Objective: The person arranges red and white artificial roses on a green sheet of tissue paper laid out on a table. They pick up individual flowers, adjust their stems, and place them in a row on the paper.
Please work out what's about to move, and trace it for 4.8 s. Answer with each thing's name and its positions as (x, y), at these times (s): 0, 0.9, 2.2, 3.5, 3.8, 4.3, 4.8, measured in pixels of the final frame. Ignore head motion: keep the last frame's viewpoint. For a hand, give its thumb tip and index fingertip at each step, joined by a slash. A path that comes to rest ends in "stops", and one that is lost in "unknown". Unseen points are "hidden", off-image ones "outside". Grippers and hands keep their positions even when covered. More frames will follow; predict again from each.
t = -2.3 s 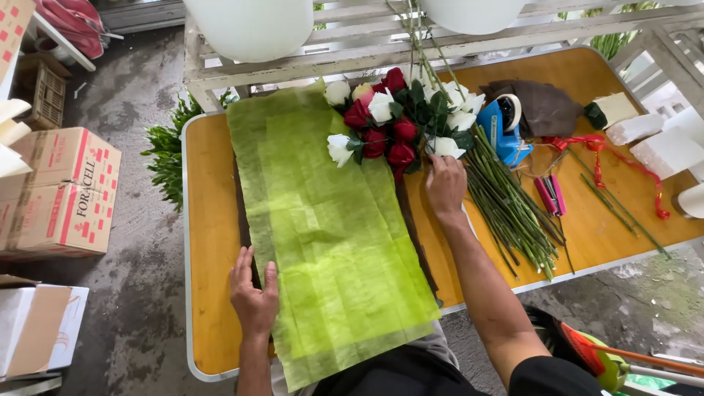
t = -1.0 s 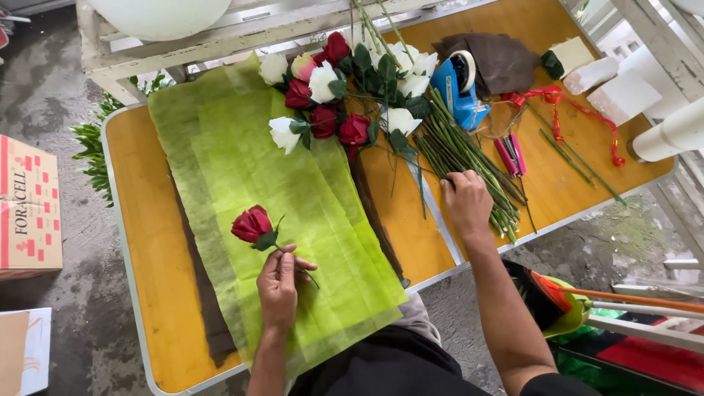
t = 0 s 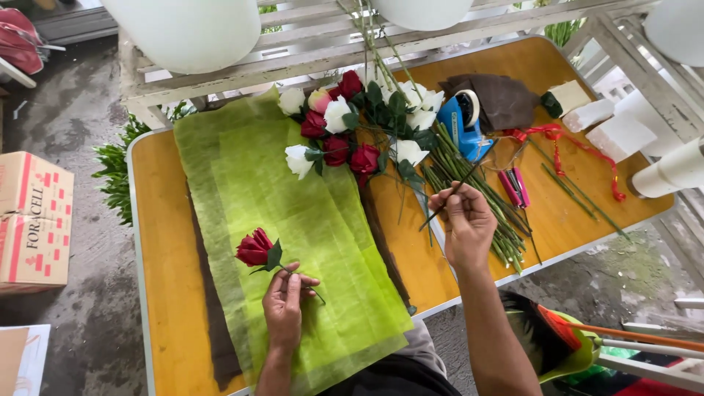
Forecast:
red artificial rose: (257, 250) (156, 276) (153, 271) (194, 227) (202, 222) (208, 228) (207, 200)
dark green stem stick: (453, 191) (329, 293) (324, 303) (320, 294) stops
left hand: (295, 276)/(299, 265) (252, 285)/(252, 273) (249, 295)/(247, 281) (258, 266)/(266, 271) (268, 269)/(272, 279) (275, 269)/(279, 278) (258, 256)/(262, 261)
right hand: (453, 198)/(452, 188) (337, 303)/(332, 293) (339, 312)/(333, 301) (335, 307)/(328, 292) (336, 309)/(328, 294) (335, 311)/(328, 296) (332, 312)/(322, 293)

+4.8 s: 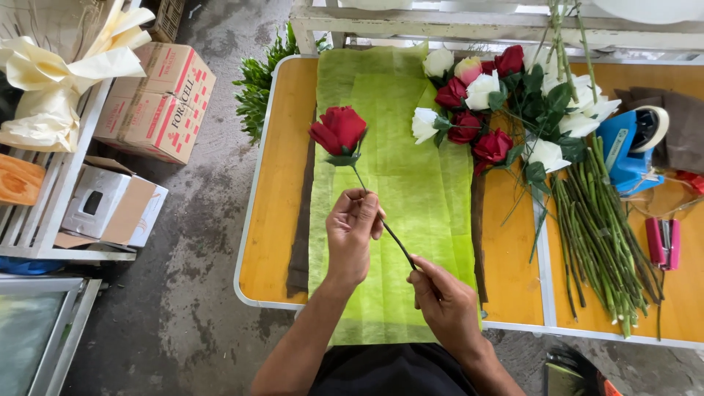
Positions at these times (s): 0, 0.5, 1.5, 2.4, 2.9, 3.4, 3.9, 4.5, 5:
red artificial rose: (340, 132) (359, 134) (349, 121) (371, 126) stops
red artificial rose: (492, 148) (492, 148) (492, 148) (492, 148) (492, 148) (492, 148) (492, 143) (390, 126) (345, 151)
dark green stem stick: (407, 255) (417, 262) (414, 244) (378, 262) (390, 223) stops
dark green stem stick: hidden hidden hidden hidden hidden (555, 236) (568, 239) (592, 231) (442, 254)
left hand: (373, 198)/(373, 204) (393, 204)/(393, 214) (403, 219)/(403, 206) (380, 201)/(373, 186) (398, 183)/(398, 174) (503, 181)/(506, 185) (525, 172)/(526, 180) (470, 143)/(474, 130) (401, 215)/(405, 200)
right hand: (416, 278)/(412, 258) (421, 291)/(422, 271) (416, 254)/(416, 233) (527, 233)/(526, 233) (579, 235)/(582, 239) (558, 246)/(561, 238) (572, 252)/(577, 242) (578, 257)/(573, 249) (423, 263)/(420, 256)

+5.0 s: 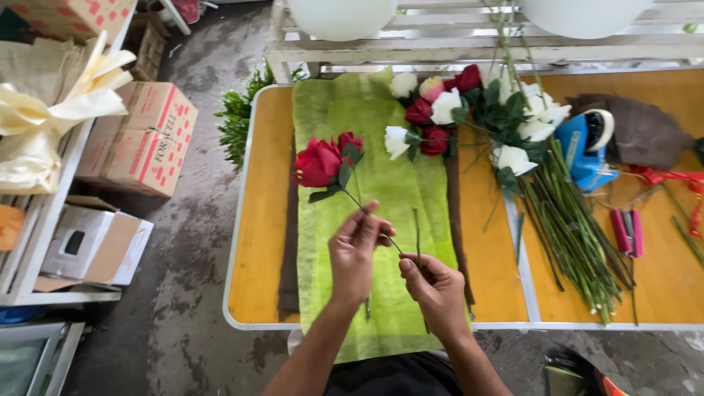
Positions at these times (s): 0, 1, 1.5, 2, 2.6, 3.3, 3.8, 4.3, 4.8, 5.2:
red artificial rose: (320, 165) (160, 197) (149, 206) (179, 210) (225, 195) (178, 197) (158, 184) (144, 193) (148, 188) (144, 194)
dark green stem stick: (419, 255) (397, 270) (433, 270) (439, 259) (425, 259) (483, 271) (399, 260) (398, 269) stops
left hand: (376, 220)/(380, 206) (317, 241)/(319, 226) (316, 244)/(316, 232) (322, 249)/(325, 240) (341, 250)/(345, 241) (324, 235)/(315, 212) (304, 225)/(312, 213) (301, 223)/(311, 215) (306, 224)/(312, 215) (309, 224)/(316, 216)
right hand: (402, 265)/(400, 260) (398, 277)/(398, 262) (430, 271)/(425, 270) (451, 230)/(443, 232) (447, 244)/(458, 220) (450, 263)/(445, 254) (414, 285)/(411, 266) stops

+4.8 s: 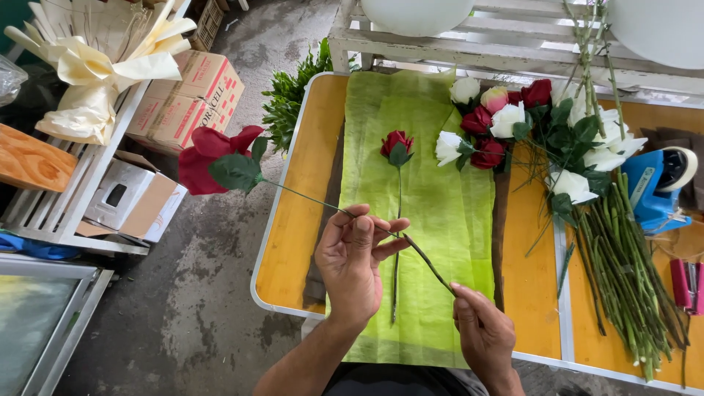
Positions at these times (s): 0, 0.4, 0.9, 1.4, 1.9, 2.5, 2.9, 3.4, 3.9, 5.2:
red artificial rose: (216, 162) (211, 167) (202, 148) (258, 109) (292, 96) (364, 107) (365, 85) (364, 96) (389, 103) (420, 134)
dark green stem stick: (442, 280) (442, 280) (442, 283) (439, 279) (431, 288) (420, 290) (427, 276) (424, 270) (428, 268) (451, 301)
left hand: (362, 222)/(369, 214) (365, 223)/(371, 216) (375, 223)/(379, 212) (389, 205)/(399, 204) (376, 190)/(388, 210) (421, 206)/(423, 227) (414, 188)/(418, 188) (404, 197)/(416, 203) (418, 207)/(428, 212) (419, 210)/(415, 206)
right hand: (460, 303)/(452, 287) (458, 302)/(452, 286) (458, 306)/(454, 289) (452, 304)/(447, 286) (440, 312)/(436, 293) (425, 320)/(421, 300) (431, 296)/(426, 278) (426, 287)/(419, 271) (429, 288)/(423, 272) (450, 258)/(438, 251)

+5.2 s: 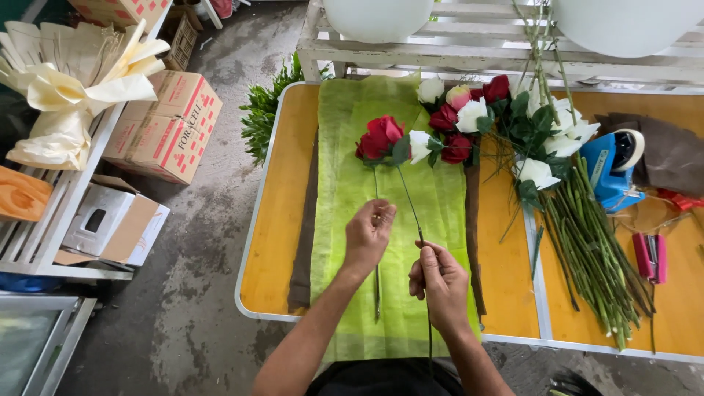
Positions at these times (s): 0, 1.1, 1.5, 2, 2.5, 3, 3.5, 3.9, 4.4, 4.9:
red artificial rose: (368, 148) (355, 115) (351, 120) stops
red artificial rose: (385, 134) (376, 107) stops
dark green stem stick: (377, 280) (370, 224) (373, 216) stops
dark green stem stick: (427, 291) (386, 238) (383, 208) stops
green stem stick: hidden hidden hidden hidden hidden hidden hidden (637, 234) (505, 241) (514, 236)
short teal stem piece: (536, 252) (536, 252) (536, 252) (546, 239) (554, 266) (542, 256) stops
left hand: (394, 208)/(390, 205) (371, 187)/(367, 183) (369, 191)/(358, 186) (360, 239)/(358, 228) (362, 244)/(360, 232) (363, 245)/(360, 232) (364, 246)/(362, 233) (365, 246)/(360, 233) (414, 209)/(421, 208) (502, 172)/(506, 173)
right hand: (424, 251)/(414, 246) (374, 187)/(378, 176) (405, 202)/(408, 194) (534, 243)/(549, 237) (561, 259)/(569, 248) (585, 246)/(594, 242) (604, 238)/(608, 242) (638, 245)/(637, 234) (509, 245)/(500, 240) (518, 244)/(508, 238)

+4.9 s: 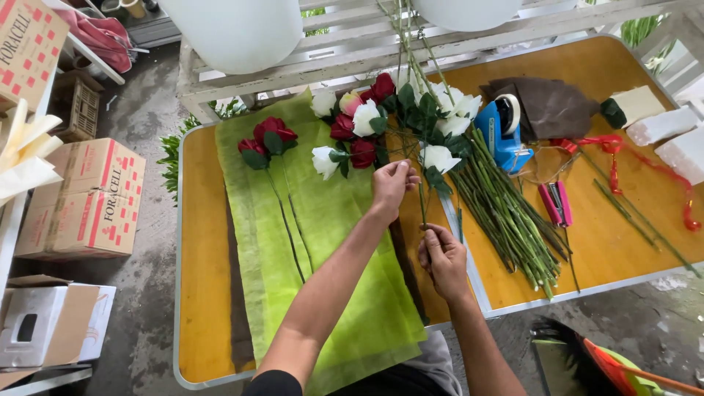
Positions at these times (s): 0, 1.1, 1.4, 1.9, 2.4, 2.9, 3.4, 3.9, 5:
red artificial rose: (343, 126) (327, 102) (276, 119) (161, 215) (68, 315) (66, 329) (64, 327) (129, 239) (203, 232)
green stem stick: (425, 223) (425, 223) (437, 237) (376, 272) (338, 313) stops
left hand: (404, 164)/(410, 162) (386, 137)/(392, 139) (341, 156)/(347, 151) (297, 248)/(304, 240) (257, 304)/(270, 302) (263, 305)/(274, 301) (265, 306)/(273, 300) (281, 289)/(288, 278) (293, 279)/(299, 293)
right hand: (430, 230)/(421, 226) (432, 231)/(423, 227) (442, 230)/(436, 226) (381, 287)/(378, 273) (346, 324)/(336, 312) (342, 326)/(331, 314) (343, 330)/(335, 317) (343, 323)/(336, 312) (339, 324)/(332, 311)

